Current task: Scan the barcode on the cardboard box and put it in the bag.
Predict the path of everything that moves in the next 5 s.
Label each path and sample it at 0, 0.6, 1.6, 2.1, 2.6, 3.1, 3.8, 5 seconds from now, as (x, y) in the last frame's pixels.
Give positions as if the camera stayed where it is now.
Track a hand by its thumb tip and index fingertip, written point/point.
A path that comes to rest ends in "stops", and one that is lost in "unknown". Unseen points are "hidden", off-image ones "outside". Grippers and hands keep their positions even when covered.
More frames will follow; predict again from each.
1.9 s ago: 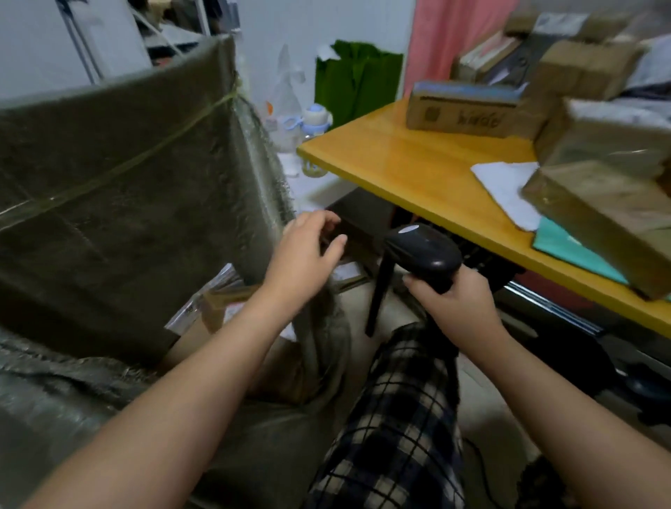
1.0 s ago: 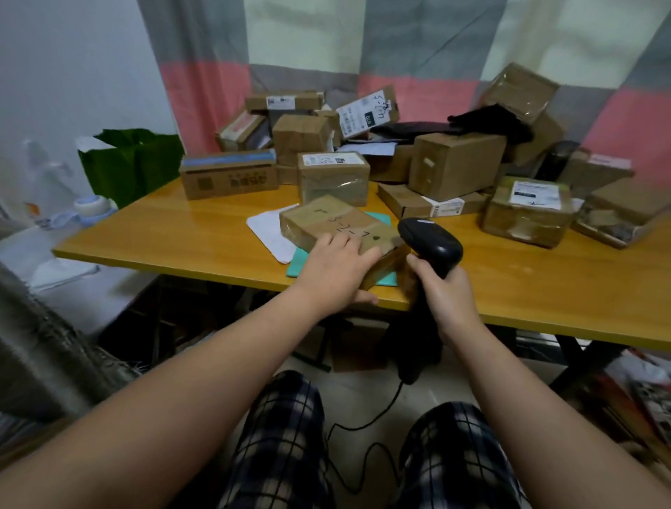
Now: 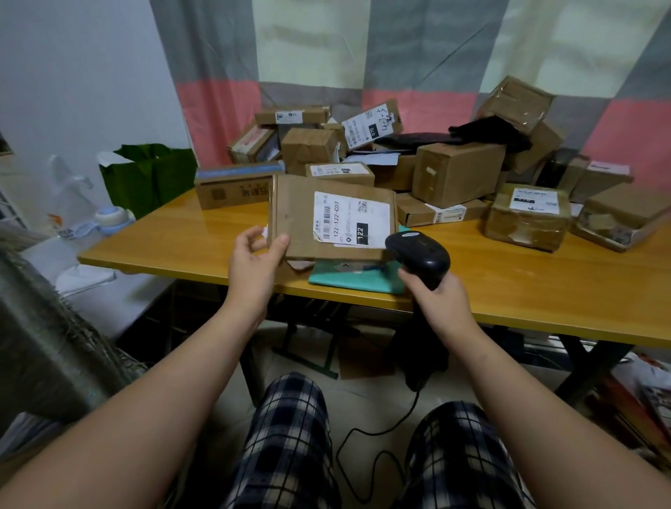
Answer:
black barcode scanner: (418, 257) (401, 230) (405, 229) (223, 280) (84, 403) (98, 401) (327, 278) (426, 213)
flat cardboard box with 122 label: (333, 218) (351, 205) (354, 204) (117, 280) outside (12, 464) (36, 476) hidden
teal padded mailer: (354, 276) (354, 276) (354, 276) (354, 276) (354, 276) (354, 276) (354, 276) (357, 261)
left hand: (284, 232)/(265, 223) (351, 196)/(318, 128) (339, 185)/(316, 139) (112, 284)/(36, 243) outside (55, 467)/(59, 419) (272, 303)/(268, 280) (330, 207)/(334, 203)
right hand: (398, 270)/(404, 257) (382, 247)/(392, 250) (387, 249)/(393, 255) (204, 309)/(210, 302) (74, 433)/(82, 416) (85, 427)/(93, 419) (309, 297)/(317, 291) (407, 244)/(423, 214)

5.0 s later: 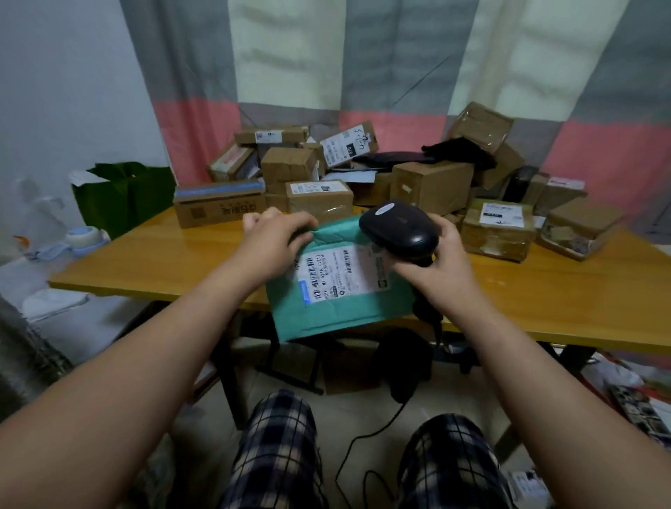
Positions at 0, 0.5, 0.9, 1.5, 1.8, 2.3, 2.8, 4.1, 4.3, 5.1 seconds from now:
black barcode scanner: (401, 232) (406, 235) (378, 250) (377, 238) (373, 239) (167, 356) (11, 491) (47, 454) (159, 361) (347, 275)
teal padded mailer: (338, 278) (317, 230) (311, 229) (321, 226) (320, 225) outside outside outside outside outside
small white plastic mailer: (279, 258) (279, 258) (279, 258) (279, 258) (279, 258) (279, 258) (279, 258) (279, 258) (279, 258) (287, 270)
left hand: (310, 226)/(315, 222) (303, 274)/(303, 276) (287, 241)/(282, 248) (292, 236)/(288, 242) (293, 235)/(289, 243) outside outside outside (92, 410)/(76, 407) (294, 310)/(290, 284)
right hand: (385, 261)/(398, 233) (378, 255)/(397, 240) (357, 269)/(367, 265) (360, 255)/(367, 269) (353, 258)/(363, 266) (144, 406)/(163, 364) outside/(43, 476) (50, 492)/(58, 465) (146, 390)/(161, 364) (332, 293)/(339, 291)

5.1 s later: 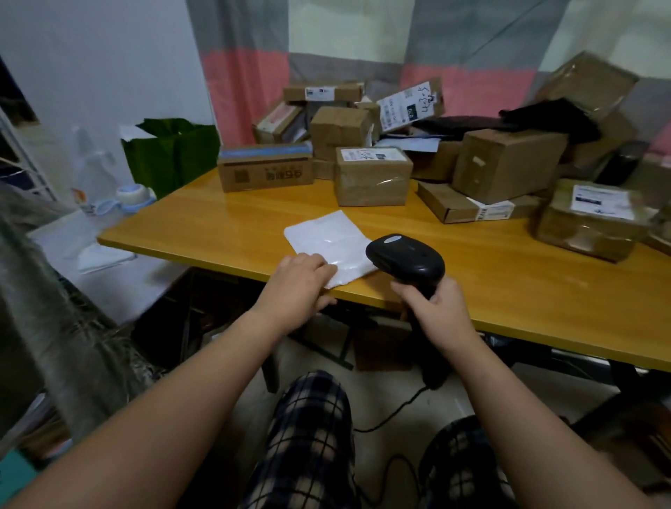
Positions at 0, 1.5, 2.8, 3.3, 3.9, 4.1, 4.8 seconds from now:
black barcode scanner: (407, 261) (407, 240) (410, 242) (410, 257) (428, 223) (418, 218) (7, 412)
small white plastic mailer: (331, 246) (339, 225) (340, 221) (343, 228) (343, 229) (335, 229) outside
left hand: (340, 294)/(337, 264) (310, 210)/(306, 219) (312, 203)/(309, 211) (314, 217)/(311, 224) (310, 215)/(305, 223) (299, 214)/(297, 220) outside
right hand: (387, 282)/(394, 279) (386, 266)/(403, 286) (388, 269)/(398, 283) (390, 286)/(397, 304) (407, 255)/(428, 278) (396, 246)/(414, 264) outside/(32, 442)

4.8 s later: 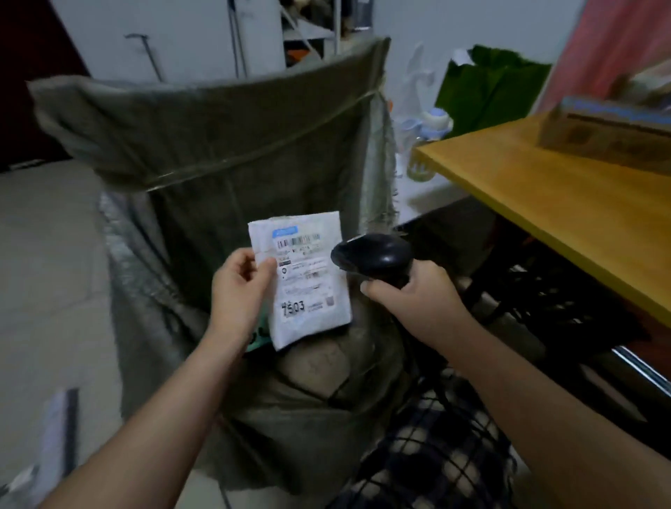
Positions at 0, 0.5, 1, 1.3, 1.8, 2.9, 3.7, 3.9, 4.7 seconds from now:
black barcode scanner: (374, 258) (407, 290) (417, 302) (424, 296) (458, 299) (623, 279) outside outside outside
small white plastic mailer: (302, 277) (315, 289) (321, 326) (338, 253) (362, 275) hidden hidden hidden hidden
left hand: (271, 258)/(273, 256) (298, 295)/(300, 292) (319, 305)/(312, 305) (326, 245)/(323, 243) (388, 321)/(381, 319) (534, 269)/(527, 261) outside outside outside
right hand: (362, 281)/(374, 288) (378, 304)/(400, 297) (396, 315)/(406, 310) (403, 308)/(416, 306) (433, 309)/(448, 309) (578, 283)/(586, 282) outside outside outside

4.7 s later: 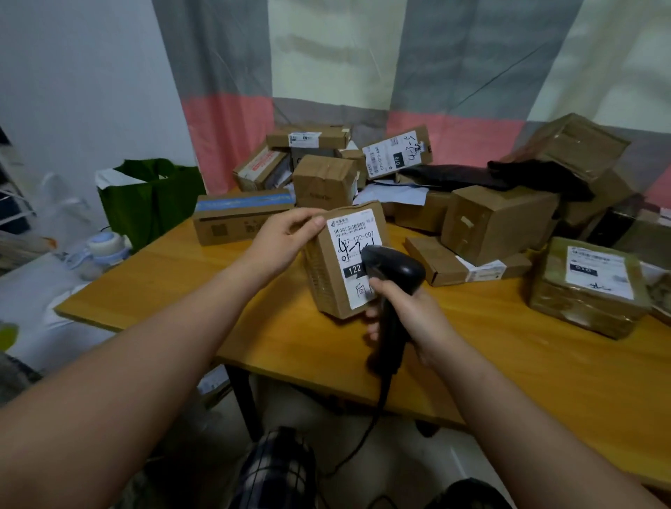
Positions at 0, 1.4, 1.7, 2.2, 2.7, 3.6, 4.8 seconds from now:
black barcode scanner: (393, 271) (408, 270) (362, 268) (15, 477) (55, 503) (350, 312) (551, 262)
small taped cardboard box with handwritten label: (347, 260) (349, 270) (269, 295) outside outside outside hidden
brown cardboard box with 15H label: (498, 222) (498, 222) (498, 222) (498, 222) (498, 222) (498, 222) (456, 237)
left hand: (322, 220)/(331, 215) (324, 221)/(335, 217) (223, 253)/(238, 267) outside outside (265, 320)/(256, 298) (449, 236)/(425, 196)
right hand: (367, 281)/(367, 293) (375, 295)/(385, 273) (332, 292)/(333, 277) outside/(2, 473) outside (324, 331)/(337, 344) (520, 267)/(520, 276)

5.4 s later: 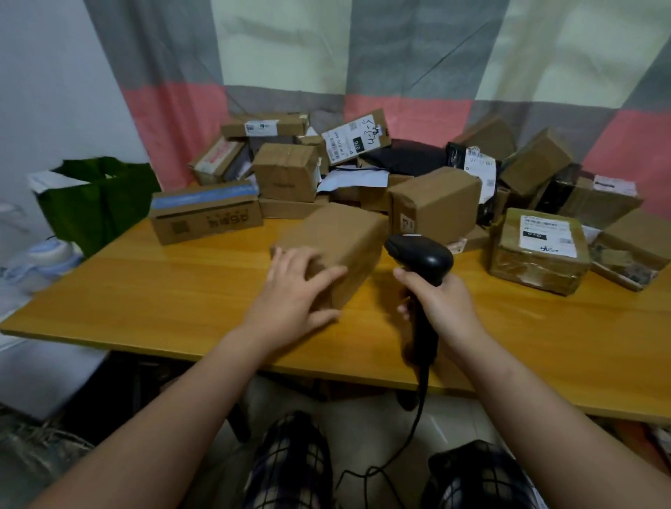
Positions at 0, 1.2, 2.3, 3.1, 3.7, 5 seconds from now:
black barcode scanner: (420, 257) (422, 246) (366, 225) (408, 237) (407, 242) outside
brown cardboard box with 15H label: (333, 250) (347, 269) (317, 260) (339, 239) (337, 241) outside
left hand: (341, 306)/(344, 258) (326, 248)/(299, 231) (286, 219)/(273, 225) (313, 178)/(321, 174) (315, 180)/(323, 173) outside
right hand: (394, 270)/(396, 277) (392, 256)/(399, 243) (346, 243)/(350, 228) (380, 256)/(386, 265) (381, 262)/(385, 278) outside

